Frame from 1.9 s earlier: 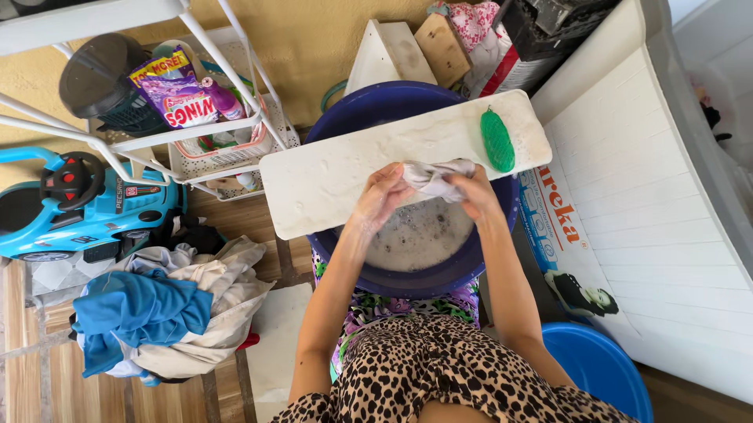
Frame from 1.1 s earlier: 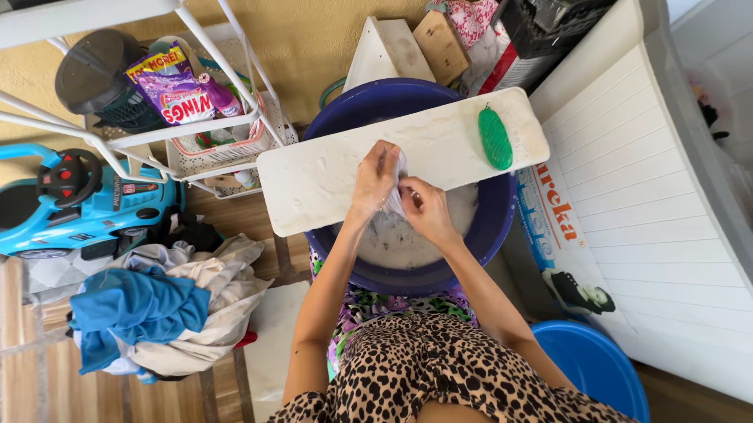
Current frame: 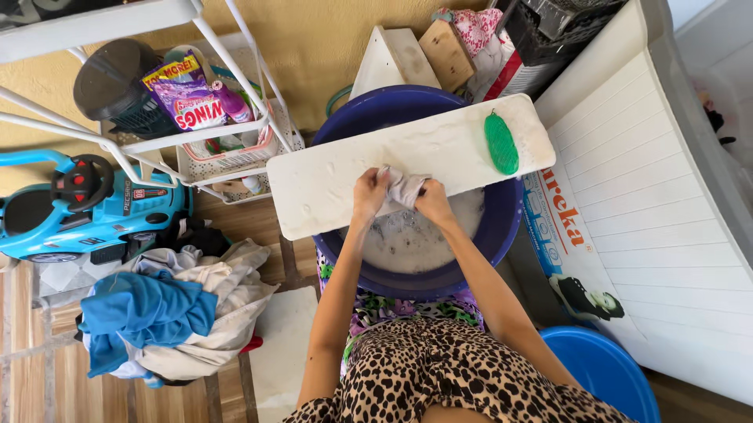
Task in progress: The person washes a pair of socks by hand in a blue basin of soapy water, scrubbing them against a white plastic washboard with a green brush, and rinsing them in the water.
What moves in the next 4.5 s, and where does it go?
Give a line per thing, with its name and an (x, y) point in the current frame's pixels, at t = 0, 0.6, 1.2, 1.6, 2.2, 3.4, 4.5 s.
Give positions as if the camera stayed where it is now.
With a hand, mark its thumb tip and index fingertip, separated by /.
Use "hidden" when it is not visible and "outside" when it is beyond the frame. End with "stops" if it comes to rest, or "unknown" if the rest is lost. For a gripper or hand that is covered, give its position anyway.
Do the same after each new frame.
white sock with black logo: (402, 189) (399, 167) (371, 161) (374, 174) (361, 182) (384, 181) (374, 189)
left hand: (386, 172)/(387, 175) (316, 149)/(320, 151) (366, 165)/(360, 148) (376, 172)/(377, 166) (388, 172)/(386, 167) (346, 173)/(328, 154) (414, 196)/(377, 153)
right hand: (410, 190)/(408, 185) (476, 163)/(470, 161) (430, 169)/(431, 167) (415, 164)/(412, 159) (403, 184)/(402, 178) (453, 172)/(456, 172) (495, 163)/(494, 157)

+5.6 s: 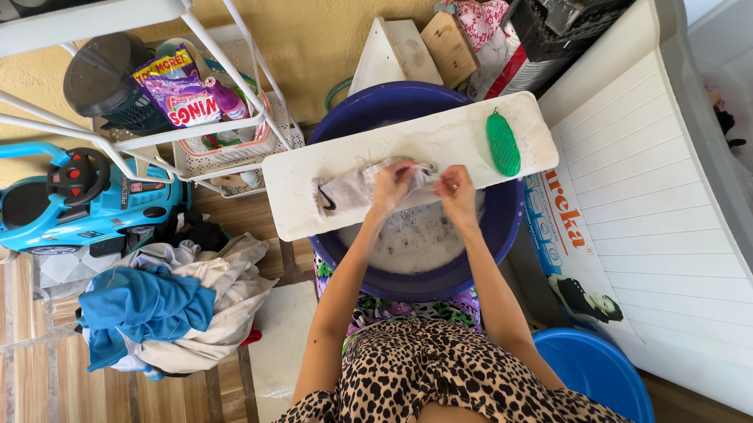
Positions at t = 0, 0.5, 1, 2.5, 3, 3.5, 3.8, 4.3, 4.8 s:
white sock with black logo: (372, 186) (371, 187) (370, 190) (384, 176) (377, 177) (385, 181) stops
green scrub brush: (502, 145) (502, 145) (502, 145) (501, 139) (440, 148) (432, 151) (373, 156) (379, 161) (372, 155)
left hand: (409, 173)/(413, 165) (411, 175)/(412, 172) (410, 176)/(410, 174) (368, 177)/(358, 153) (364, 180)/(345, 155) (363, 180)/(344, 155) (369, 169)/(355, 160) (364, 165)/(361, 161) (362, 170)/(355, 163)
right hand: (438, 182)/(443, 175) (427, 173)/(424, 168) (420, 170)/(422, 167) (489, 148)/(515, 123) (436, 161)/(444, 131) (430, 163)/(433, 132) (385, 172)/(385, 143) (393, 176)/(397, 147) (387, 171)/(391, 140)

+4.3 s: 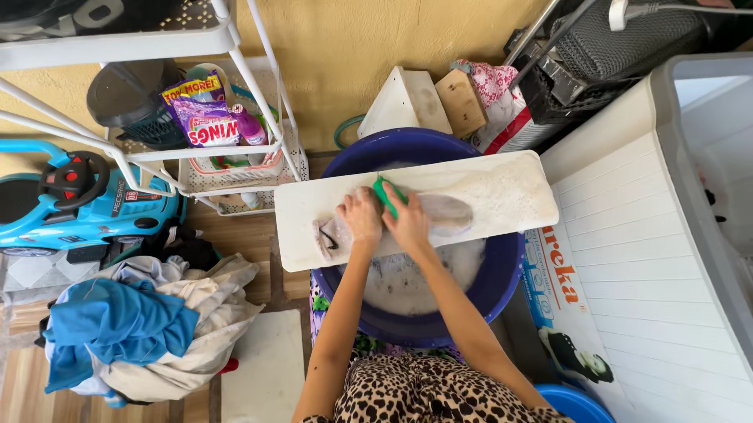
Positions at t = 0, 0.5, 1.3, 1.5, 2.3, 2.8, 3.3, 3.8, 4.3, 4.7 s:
white sock with black logo: (398, 220) (396, 217) (394, 213) (391, 218) (386, 210) (383, 218) (384, 214) (388, 216) (399, 213) (397, 199)
green scrub brush: (389, 197) (383, 191) (476, 186) (419, 176) (417, 172) (380, 195) (409, 180) (416, 194) (518, 200) (519, 199)
left hand: (373, 200)/(370, 196) (370, 204)/(364, 197) (368, 199)/(363, 198) (371, 199)/(366, 199) (367, 198)/(351, 175) (373, 208)/(350, 181) (369, 204)/(350, 179) (368, 198)/(351, 175) (364, 231)/(349, 195) (320, 216)/(329, 207)
right hand: (400, 212)/(407, 185) (394, 208)/(401, 178) (457, 194)/(470, 167) (415, 192)/(423, 164) (411, 190)/(412, 163) (394, 202)/(388, 176) (412, 193)/(409, 168) (412, 210)/(419, 181) (476, 199)/(486, 173) (478, 189)/(474, 187)

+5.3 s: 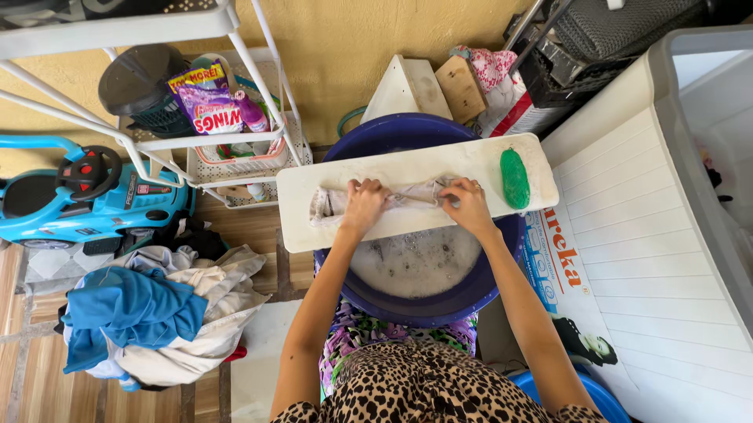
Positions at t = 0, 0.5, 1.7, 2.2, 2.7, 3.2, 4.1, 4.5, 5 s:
green scrub brush: (514, 179) (502, 165) (394, 211) (423, 162) (423, 169) (431, 160) (441, 182) (444, 180) (482, 152)
left hand: (391, 202)/(389, 193) (401, 213)/(398, 186) (399, 230)/(385, 170) (417, 191)/(412, 167) (430, 210)/(408, 163) (434, 214)/(408, 163) (430, 214)/(403, 159) stops
right hand: (446, 202)/(443, 196) (488, 175)/(505, 147) (404, 220)/(402, 193) (428, 172)/(435, 150) (427, 180)/(429, 151) (432, 173)/(435, 145) (439, 198)/(432, 174) (447, 195)/(443, 172) (471, 170)/(469, 146)

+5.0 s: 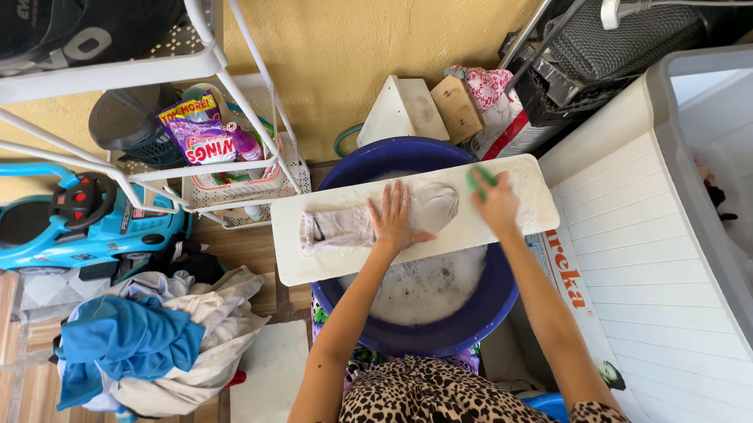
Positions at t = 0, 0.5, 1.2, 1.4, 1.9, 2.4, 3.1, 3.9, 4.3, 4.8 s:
green scrub brush: (481, 182) (462, 179) (429, 189) (486, 175) (491, 180) (455, 178) (443, 183) (394, 228) (399, 227) (370, 251)
left hand: (433, 243)/(401, 188) (434, 245)/(400, 189) (429, 242)/(400, 188) (432, 244)/(397, 187) (423, 227)/(401, 186) (428, 234)/(402, 190) (428, 237)/(396, 188) (377, 226)/(373, 200) (362, 224)/(359, 198) (367, 222)/(356, 200)
right hand: (471, 199)/(469, 175) (446, 191)/(451, 164) (427, 200)/(431, 173) (467, 188)/(477, 161) (475, 188)/(485, 162) (442, 191)/(448, 165) (434, 196)/(438, 169) (404, 237)/(399, 211) (401, 238)/(398, 211) (384, 262)/(376, 235)

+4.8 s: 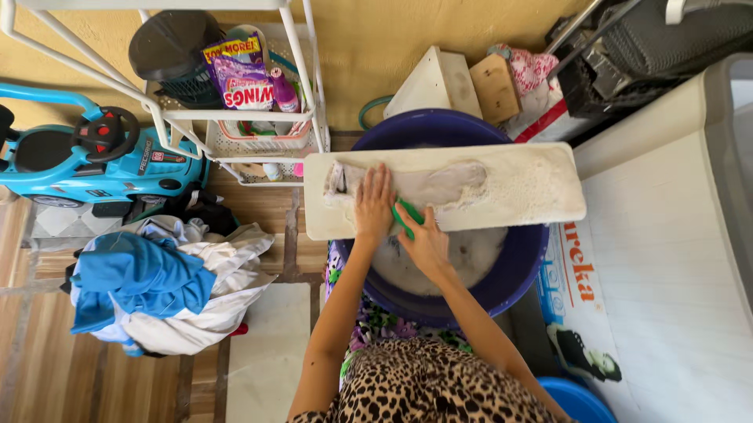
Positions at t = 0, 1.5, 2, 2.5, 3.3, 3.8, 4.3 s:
white sock with black logo: (406, 183) (441, 197) (463, 201) (463, 215) (460, 193) (461, 200) (471, 186)
green scrub brush: (407, 216) (544, 215) stops
left hand: (395, 192)/(387, 167) (416, 166)/(423, 166) (460, 168)/(466, 176) (464, 219)/(459, 215) (445, 172)/(459, 179) (463, 173)/(467, 183) (457, 183)/(454, 177)
right hand: (410, 232)/(406, 204) (474, 209)/(476, 206) (460, 177)/(457, 177) (525, 140)/(526, 154) (464, 154)/(466, 180) (488, 165)/(503, 155) (486, 151)/(485, 157)

